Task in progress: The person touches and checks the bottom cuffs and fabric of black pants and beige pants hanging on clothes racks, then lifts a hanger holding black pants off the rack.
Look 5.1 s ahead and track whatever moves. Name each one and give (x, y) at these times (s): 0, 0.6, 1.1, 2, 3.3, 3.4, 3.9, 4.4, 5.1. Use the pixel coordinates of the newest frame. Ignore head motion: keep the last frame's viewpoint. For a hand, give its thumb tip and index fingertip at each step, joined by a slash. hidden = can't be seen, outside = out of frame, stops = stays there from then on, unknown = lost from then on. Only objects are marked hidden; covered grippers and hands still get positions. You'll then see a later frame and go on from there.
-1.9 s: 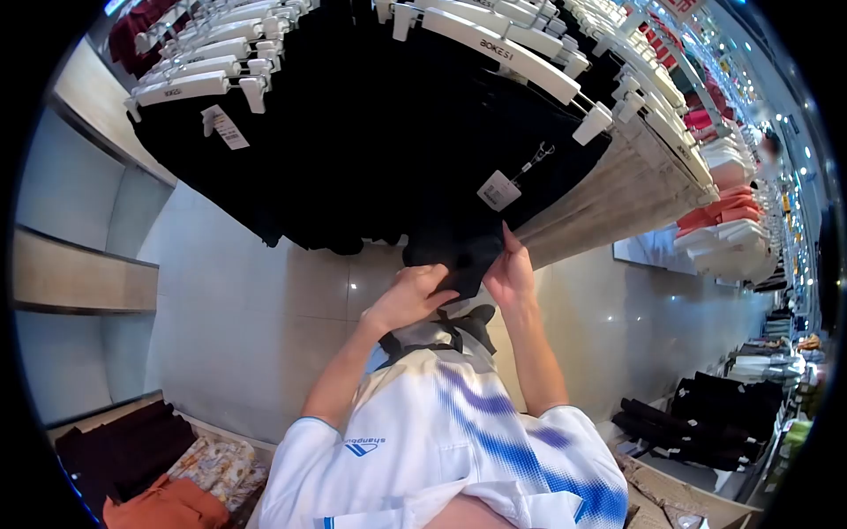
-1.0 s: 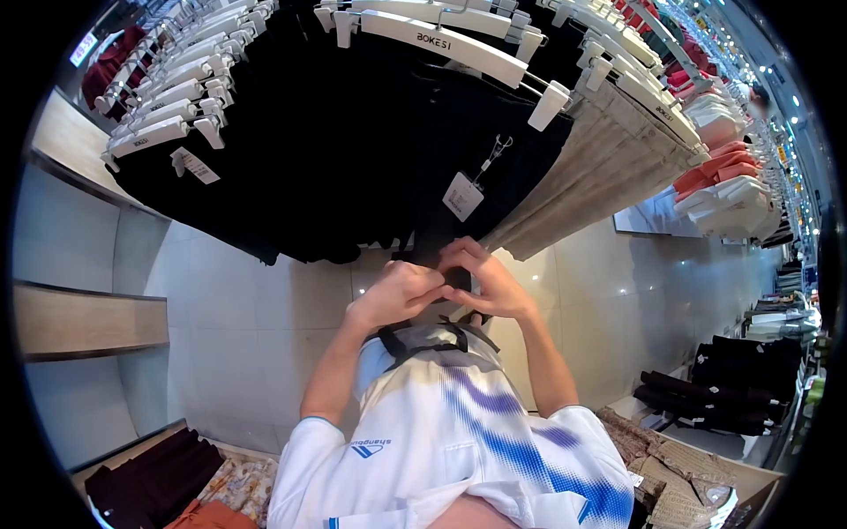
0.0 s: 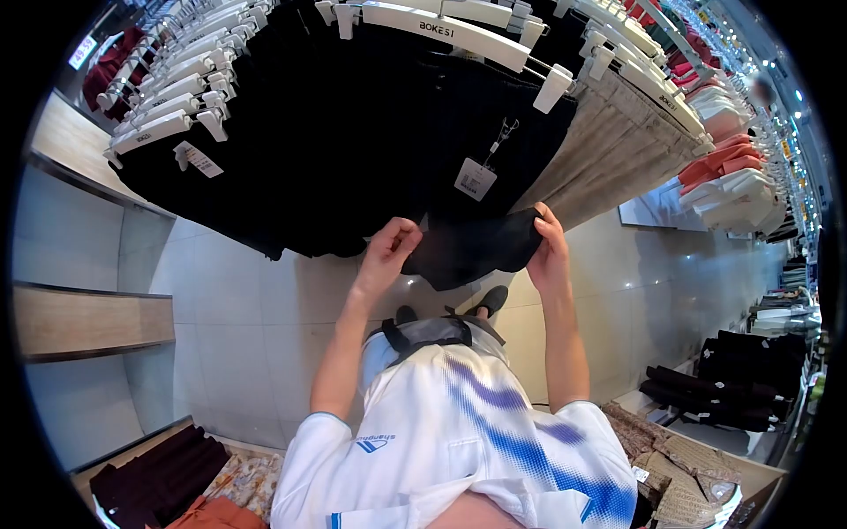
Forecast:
left hand: (418, 236)/(416, 236) (436, 240)/(430, 231) (454, 274)/(446, 258) (446, 257)/(430, 259) (473, 302)/(450, 291) (475, 309)/(450, 299) (452, 305)/(429, 303) (447, 274)/(443, 250) (435, 273)/(434, 257)
right hand: (539, 221)/(535, 219) (529, 261)/(527, 252) (474, 266)/(474, 264) (500, 270)/(518, 276) (448, 265)/(437, 234) (443, 265)/(431, 239) (464, 239)/(469, 233) (449, 258)/(453, 249) (500, 263)/(508, 261)

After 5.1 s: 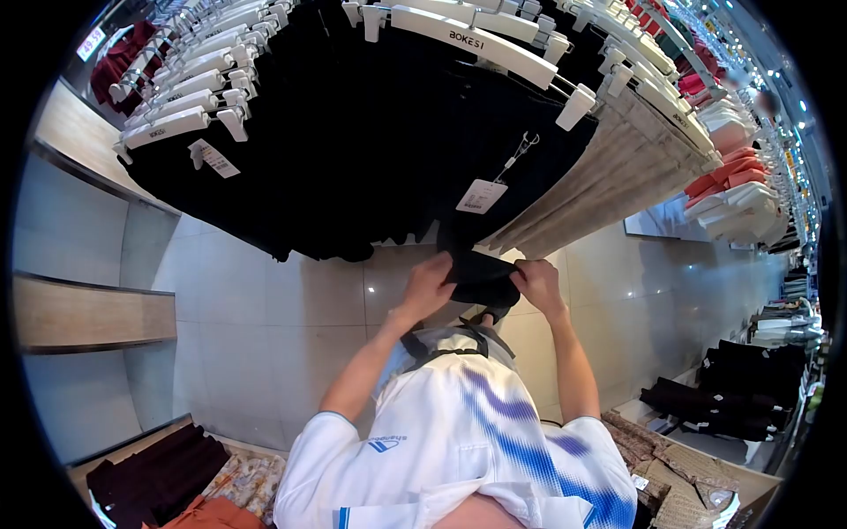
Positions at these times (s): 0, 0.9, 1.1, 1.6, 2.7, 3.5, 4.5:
black pants on a white clip hanger: (453, 156) (453, 148) (453, 152) (439, 164) (430, 152) (424, 151) (425, 145)
left hand: (451, 282)/(451, 266) (397, 145)/(383, 129) (396, 202)/(392, 192) (377, 270)/(375, 261) (379, 179)/(397, 180) (434, 283)/(406, 252) (428, 233)/(432, 237)
right hand: (513, 273)/(521, 271) (514, 268)/(512, 276) (507, 257)/(507, 266) (499, 253)/(503, 261) (453, 263)/(445, 255) (448, 224)/(428, 223) (452, 285)/(450, 237)

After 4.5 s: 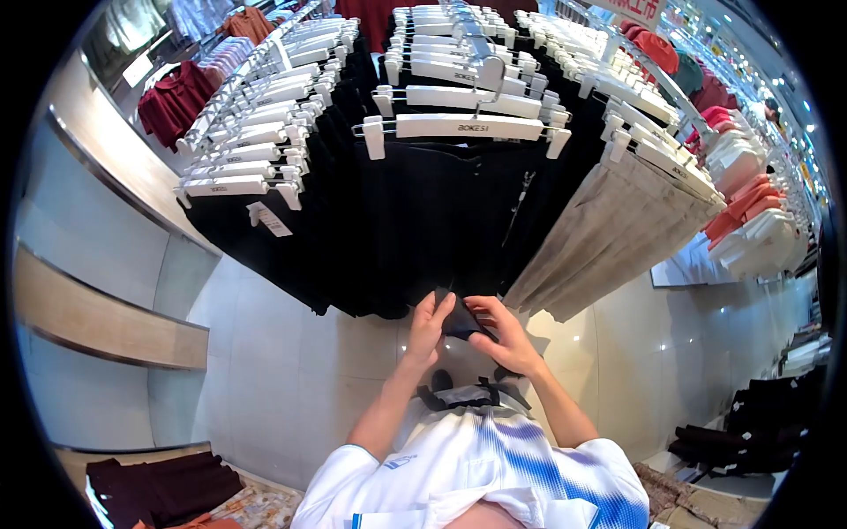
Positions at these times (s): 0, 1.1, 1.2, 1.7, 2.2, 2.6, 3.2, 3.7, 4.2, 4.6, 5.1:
black pants on a white clip hanger: (450, 222) (456, 240) (455, 240) (455, 239) (455, 233) (455, 238) (466, 238) (446, 231) (464, 232) stops
left hand: (452, 297)/(455, 300) (424, 279)/(423, 292) (424, 280)/(423, 293) (418, 275)/(417, 292) (402, 268)/(403, 284) (397, 274)/(399, 288) (414, 295)/(413, 304) (455, 328)/(450, 328) (476, 347)/(481, 342) (514, 354)/(513, 350) (571, 339)/(563, 337)
right hand: (471, 341)/(470, 301) (491, 280)/(487, 295) (492, 284)/(491, 299) (489, 322)/(492, 320) (514, 309)/(507, 303) (515, 301)/(506, 284) (502, 309)/(487, 310) (592, 309)/(587, 304) (630, 272)/(638, 261) (618, 284)/(619, 282) (614, 300)/(616, 309)

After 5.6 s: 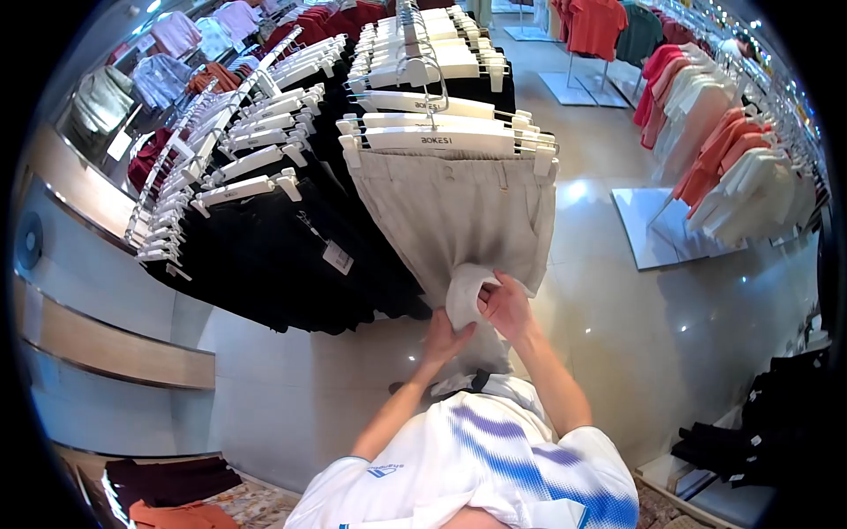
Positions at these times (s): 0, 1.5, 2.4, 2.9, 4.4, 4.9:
beige pants on a white clip hanger: (466, 231) (452, 238) (444, 246) stops
left hand: (472, 327)/(453, 308) (412, 295)/(413, 291) (448, 339)/(442, 327) (450, 347)/(446, 340) (416, 325)/(419, 326) (400, 322)/(405, 320)
right hand: (499, 271)/(478, 273) (497, 339)/(478, 329) (459, 294)/(450, 299) (451, 319)/(450, 316) (458, 331)/(460, 325) (510, 326)/(504, 318)

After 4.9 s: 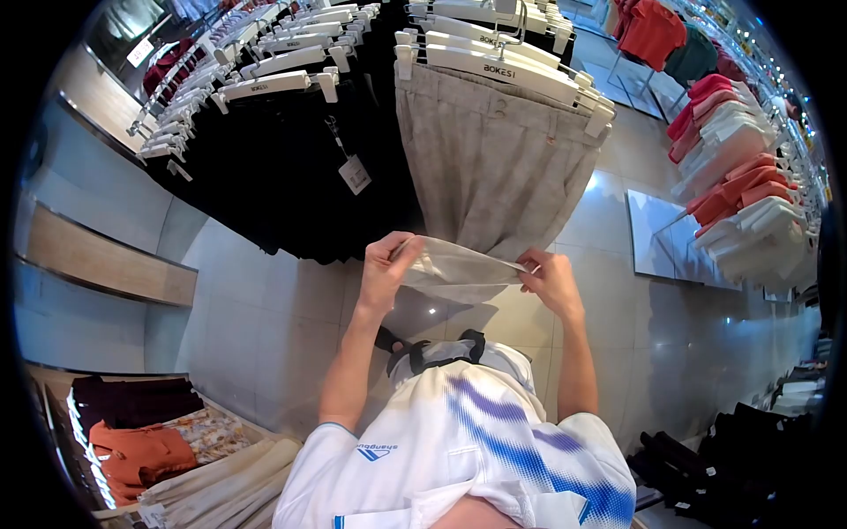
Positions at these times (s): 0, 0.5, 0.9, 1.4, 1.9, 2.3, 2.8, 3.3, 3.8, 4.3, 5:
left hand: (420, 244)/(425, 243) (404, 227)/(413, 231) (396, 225)/(399, 231) (390, 233)/(393, 237) (402, 256)/(399, 247) (389, 247)/(384, 246) (473, 285)/(468, 260) (461, 300)/(461, 284) (452, 286)/(446, 268) (448, 272)/(439, 275) (458, 283)/(450, 279)
right hand: (526, 277)/(522, 268) (519, 251)/(504, 245) (525, 244)/(500, 244) (518, 248)/(512, 252) (522, 252)/(527, 256) (518, 259)/(513, 253) (481, 250)/(470, 249) (487, 262)/(476, 267) (505, 249)/(495, 251) (502, 246)/(492, 244) (479, 287)/(493, 283)

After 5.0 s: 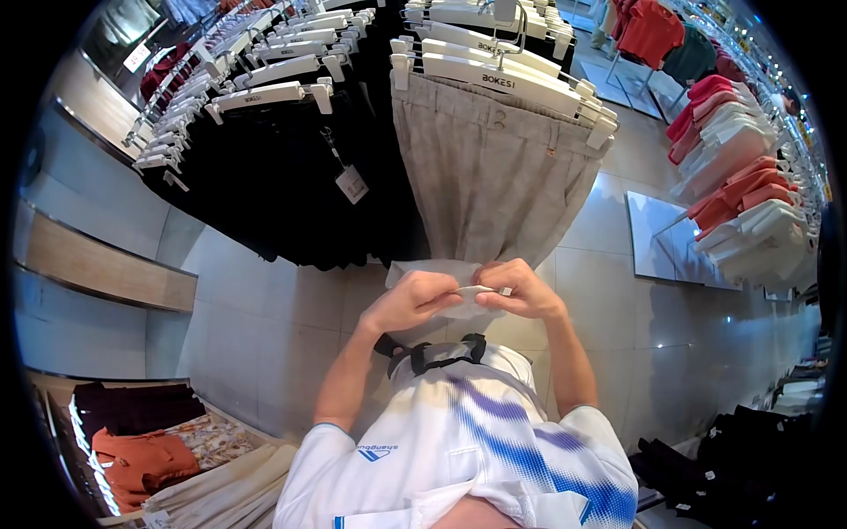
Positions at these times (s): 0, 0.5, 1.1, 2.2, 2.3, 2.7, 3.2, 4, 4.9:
left hand: (457, 301)/(449, 296) (437, 287)/(435, 284) (420, 284)/(413, 282) (409, 266)/(403, 265) (415, 269)/(408, 267) (415, 272)/(407, 273) (357, 263)/(357, 270) (209, 383)/(234, 379) (488, 272)/(476, 246)
right hand: (478, 305)/(492, 300) (494, 294)/(516, 292) (502, 276)/(515, 261) (531, 253)/(536, 239) (526, 256)/(533, 241) (517, 266)/(526, 247) (500, 256)/(515, 235) (431, 272)/(420, 262) (471, 308)/(494, 313)

